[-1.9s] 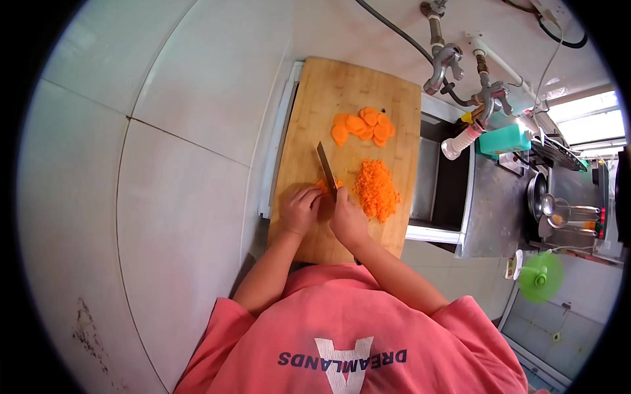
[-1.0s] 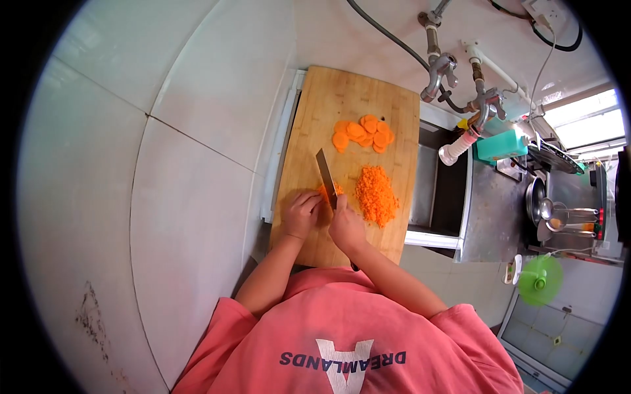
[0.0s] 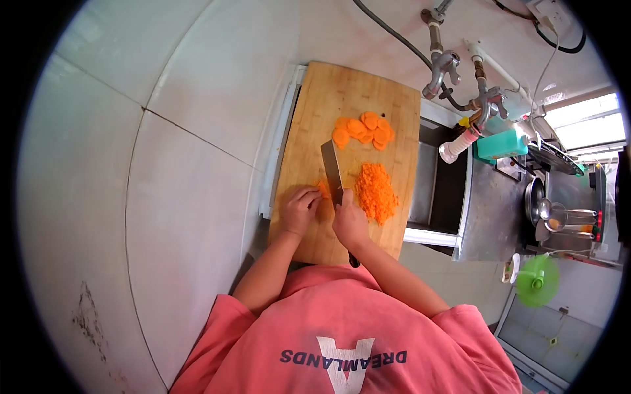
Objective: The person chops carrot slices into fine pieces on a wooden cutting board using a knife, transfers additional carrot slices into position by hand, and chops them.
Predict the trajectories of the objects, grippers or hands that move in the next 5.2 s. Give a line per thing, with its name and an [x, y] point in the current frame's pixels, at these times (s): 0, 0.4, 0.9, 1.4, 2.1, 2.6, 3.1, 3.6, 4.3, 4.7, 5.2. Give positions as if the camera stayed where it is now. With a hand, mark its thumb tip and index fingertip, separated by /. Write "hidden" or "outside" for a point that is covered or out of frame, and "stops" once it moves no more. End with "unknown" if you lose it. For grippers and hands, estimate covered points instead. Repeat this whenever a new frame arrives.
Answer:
right hand: [338, 208]/[345, 197] [333, 212]/[338, 203] [335, 216]/[337, 203] [334, 213]/[341, 200] [332, 215]/[335, 201] [330, 217]/[334, 203] [329, 212]/[333, 197] [339, 213]/[344, 200] [338, 213]/[343, 204] [329, 218]/[339, 202] [331, 222]/[341, 203]

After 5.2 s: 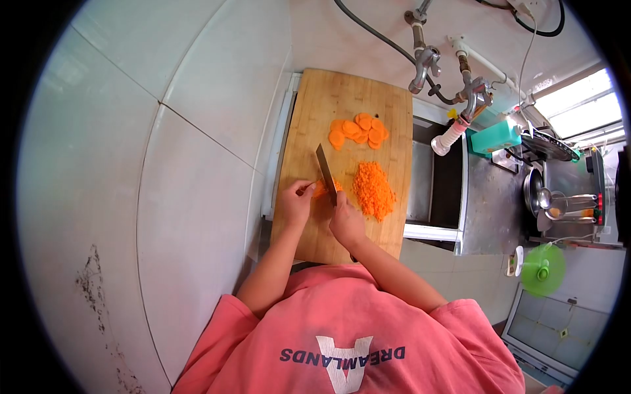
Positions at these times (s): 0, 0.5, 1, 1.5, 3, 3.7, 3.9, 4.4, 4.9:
left hand: [312, 184]/[310, 184] [312, 192]/[309, 187] [316, 200]/[312, 184] [316, 196]/[314, 183] [318, 199]/[318, 192] [317, 196]/[316, 194] stops
right hand: [331, 220]/[339, 200] [336, 211]/[341, 202] [338, 214]/[340, 200] [339, 211]/[341, 200] [325, 210]/[336, 197] [350, 205]/[350, 192] [343, 209]/[345, 195] stops

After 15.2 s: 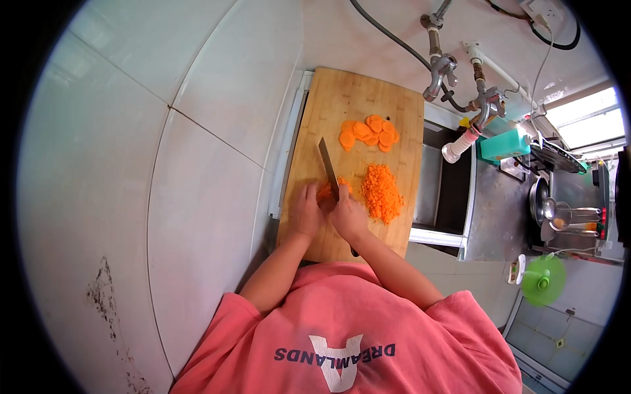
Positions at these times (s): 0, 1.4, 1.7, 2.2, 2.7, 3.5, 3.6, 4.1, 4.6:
kitchen knife with black handle: [329, 168] [328, 170] [327, 168] [327, 166] [349, 167] [345, 168] [346, 167] [335, 164] [332, 164]
right hand: [338, 206]/[343, 193] [335, 212]/[341, 200] [334, 210]/[339, 197] [335, 211]/[338, 198] [351, 208]/[357, 196] [354, 213]/[358, 197] [353, 212]/[356, 194] [345, 205]/[348, 194] [340, 203]/[343, 194]

